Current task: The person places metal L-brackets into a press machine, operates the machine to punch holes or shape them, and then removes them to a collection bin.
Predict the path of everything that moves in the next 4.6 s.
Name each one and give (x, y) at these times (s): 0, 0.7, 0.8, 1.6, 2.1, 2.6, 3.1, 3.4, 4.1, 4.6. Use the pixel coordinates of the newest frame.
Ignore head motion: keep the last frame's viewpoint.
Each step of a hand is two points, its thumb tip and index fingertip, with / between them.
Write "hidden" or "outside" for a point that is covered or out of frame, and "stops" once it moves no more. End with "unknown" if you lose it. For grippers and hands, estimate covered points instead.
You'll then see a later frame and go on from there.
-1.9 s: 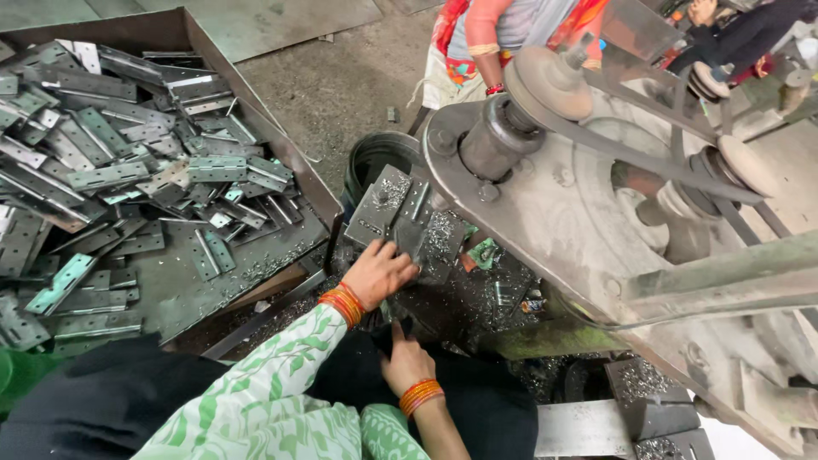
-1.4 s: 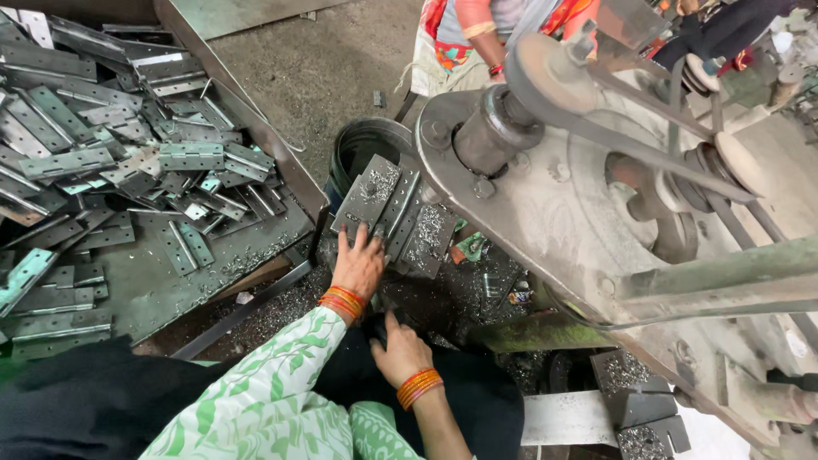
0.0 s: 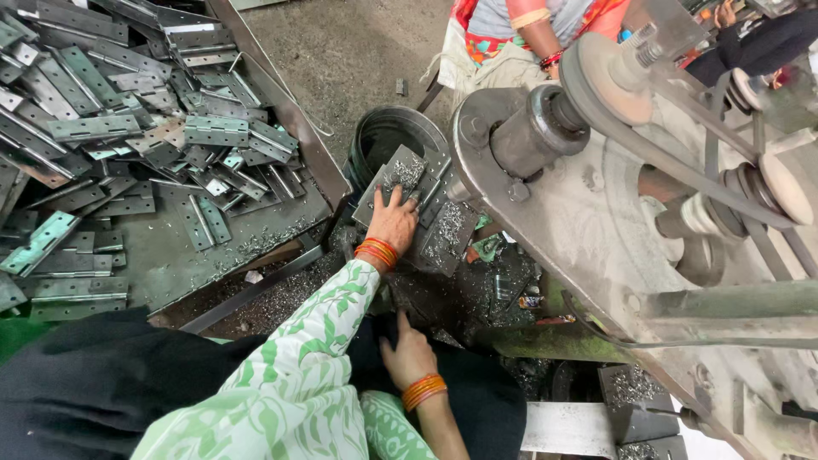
steel hinge: (427, 194) (433, 195) (431, 196) (410, 240) (416, 258) (415, 238) (418, 218) (422, 218) (428, 203) (430, 196)
metal machine lever with black grip: (389, 312) (374, 325) (372, 327) (385, 313) (394, 313) (394, 313) (388, 312) (381, 321) (384, 318) (386, 313)
left hand: (408, 223)/(412, 214) (416, 217)/(415, 210) (416, 217)/(416, 209) (382, 273)/(388, 256) (390, 245)/(383, 242) (393, 242)/(392, 221) (400, 248)/(401, 236) (403, 248)/(406, 238) (409, 225)/(412, 215) (413, 224)/(412, 218)
right hand: (383, 342)/(404, 309) (363, 361)/(391, 326) (361, 363)/(387, 327) (377, 346)/(401, 310) (434, 283)/(447, 262) (410, 271)/(414, 254) (378, 353)/(401, 315) (375, 359)/(401, 321) (379, 355)/(402, 319) (383, 349)/(405, 314)

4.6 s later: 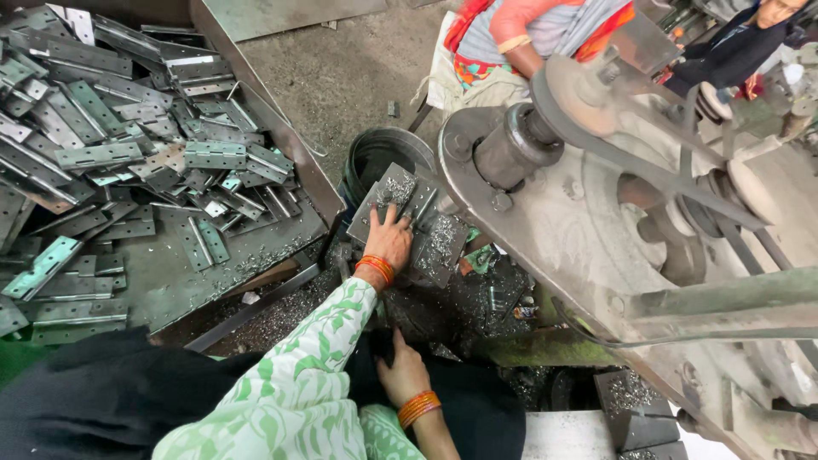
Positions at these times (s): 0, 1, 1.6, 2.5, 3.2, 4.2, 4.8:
steel hinge: (204, 243) (205, 231) (184, 231) (404, 245) (411, 231) (421, 222) (422, 201)
metal machine lever with black grip: (382, 325) (383, 317) (385, 321) (382, 327) (379, 335) (375, 340) (371, 327)
left hand: (406, 238)/(405, 232) (215, 248)/(197, 239) (206, 237)/(161, 230) (398, 271)/(393, 257) (396, 258)/(398, 250) (400, 241)/(403, 233) (404, 233)/(405, 225)
right hand: (380, 360)/(400, 325) (379, 356)/(398, 321) (378, 358)/(398, 322) (376, 361)/(398, 321) (369, 373)/(395, 332) (362, 376)/(386, 338) (361, 375)/(385, 337)

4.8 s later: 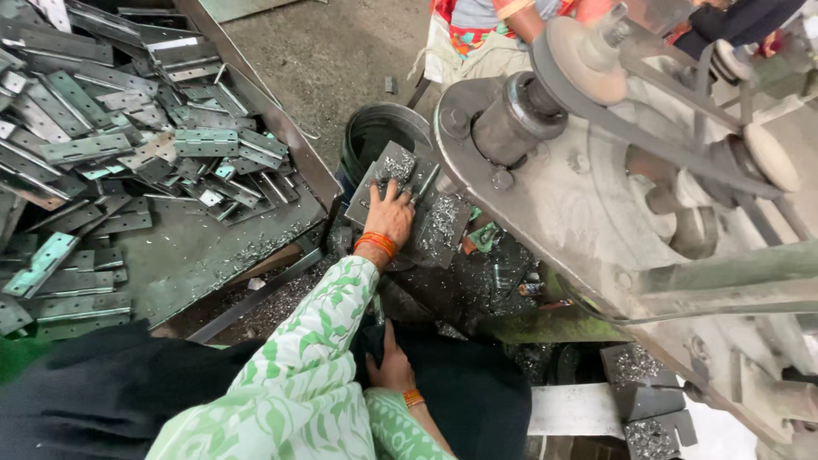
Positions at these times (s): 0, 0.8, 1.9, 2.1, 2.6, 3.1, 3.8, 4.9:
steel hinge: (423, 187) (401, 243) (408, 237) (411, 228) (410, 216) (412, 217) (425, 209) (423, 192)
left hand: (407, 219)/(408, 212) (380, 275)/(383, 261) (389, 267)/(391, 246) (394, 258)/(396, 245) (396, 250)/(398, 237) (399, 245)/(399, 234) (404, 234)/(408, 222) (409, 222)/(409, 210)
right hand: (368, 363)/(391, 325) (378, 350)/(400, 315) (410, 276)/(413, 253) (400, 313)/(413, 284) (372, 362)/(397, 321) (366, 363)/(391, 326) (371, 362)/(394, 326) (375, 358)/(396, 322)

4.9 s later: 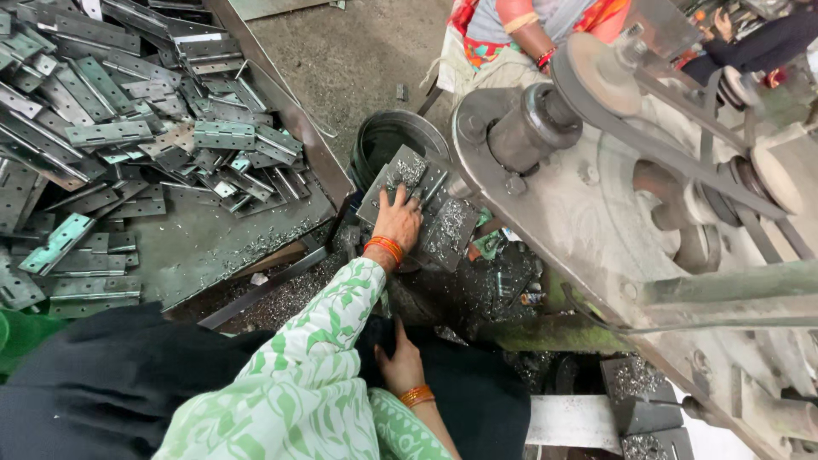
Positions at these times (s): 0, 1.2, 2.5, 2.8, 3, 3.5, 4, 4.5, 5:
steel hinge: hidden hidden hidden hidden hidden hidden (245, 206) (298, 175) (418, 222)
metal machine lever with black grip: (386, 314) (394, 297) hidden hidden (408, 311) (399, 300) stops
left hand: (416, 219)/(416, 207) (263, 213)/(254, 190) (270, 132)/(234, 116) (267, 147)/(238, 133) (270, 170)/(240, 155) (267, 221)/(249, 206) (249, 236)/(245, 213) (299, 198)/(289, 167) (419, 260)/(427, 235)
right hand: (376, 349)/(398, 316) (389, 334)/(410, 298) unknown

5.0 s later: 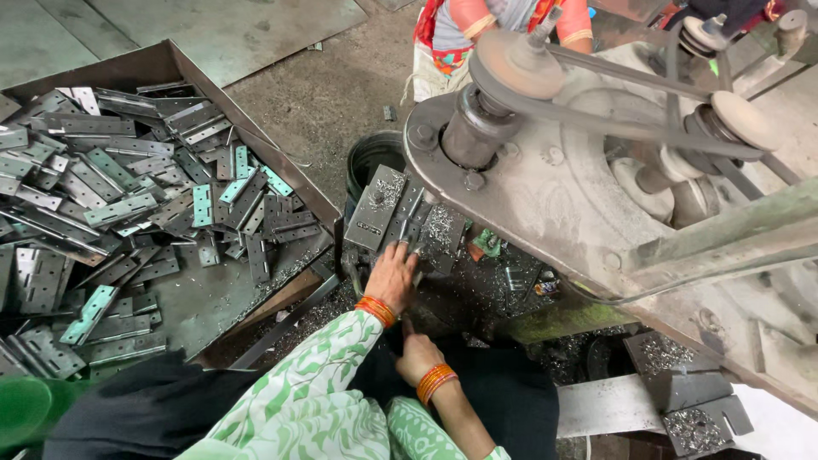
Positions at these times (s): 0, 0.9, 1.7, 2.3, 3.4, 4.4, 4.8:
steel hinge: (400, 240) (404, 230) (406, 225) (407, 224) (411, 212) (417, 205) (408, 222)
metal machine lever with black grip: (395, 322) (391, 330) (391, 330) (387, 329) (394, 319) (387, 338) (389, 326)
left hand: (408, 276)/(411, 250) (393, 258)/(397, 248) (397, 256)/(396, 246) (399, 259)/(396, 246) (403, 244)/(400, 233) (408, 231)/(407, 221) (398, 252)/(397, 241)
right hand: (395, 356)/(408, 314) (390, 374)/(410, 329) (391, 373)/(409, 329) (388, 371)/(406, 331) (398, 355)/(411, 320) (379, 376)/(400, 340) (390, 363)/(407, 327)

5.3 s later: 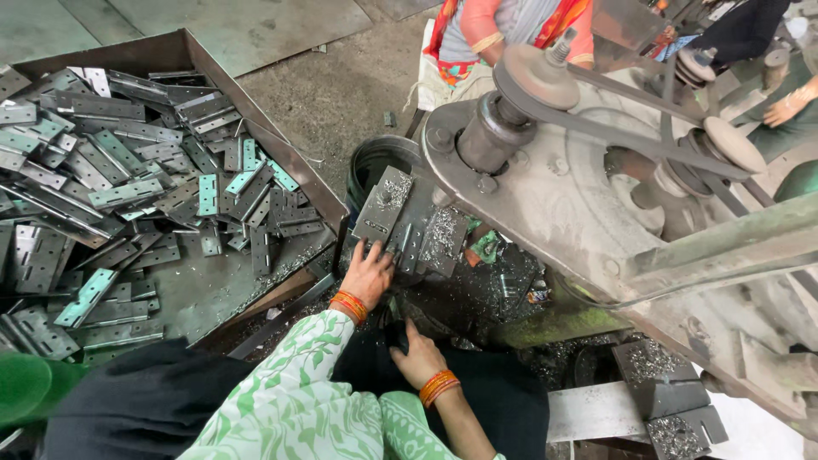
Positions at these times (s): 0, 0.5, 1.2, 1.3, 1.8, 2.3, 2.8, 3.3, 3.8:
steel hinge: (405, 244) (414, 258) (409, 234) (409, 230) (411, 224) (416, 216) (418, 207) stops
metal machine lever with black grip: (395, 316) (397, 311) (397, 311) (397, 311) (390, 326) (388, 332) (386, 331) (392, 320) (399, 319)
left hand: (387, 276)/(390, 263) (394, 252)/(391, 245) (398, 264)/(397, 253) (399, 259)/(398, 251) (402, 253)/(402, 242) (403, 244)/(404, 233) (404, 236)/(405, 228) (409, 232)/(409, 225) (339, 235)/(335, 209)
right hand: (392, 350)/(411, 316) (433, 281)/(446, 263) (407, 294)/(414, 273) (400, 326)/(412, 300) (384, 372)/(406, 330) (381, 372)/(402, 334) (381, 372)/(401, 335) (393, 358)/(408, 322) (394, 356)/(411, 321)

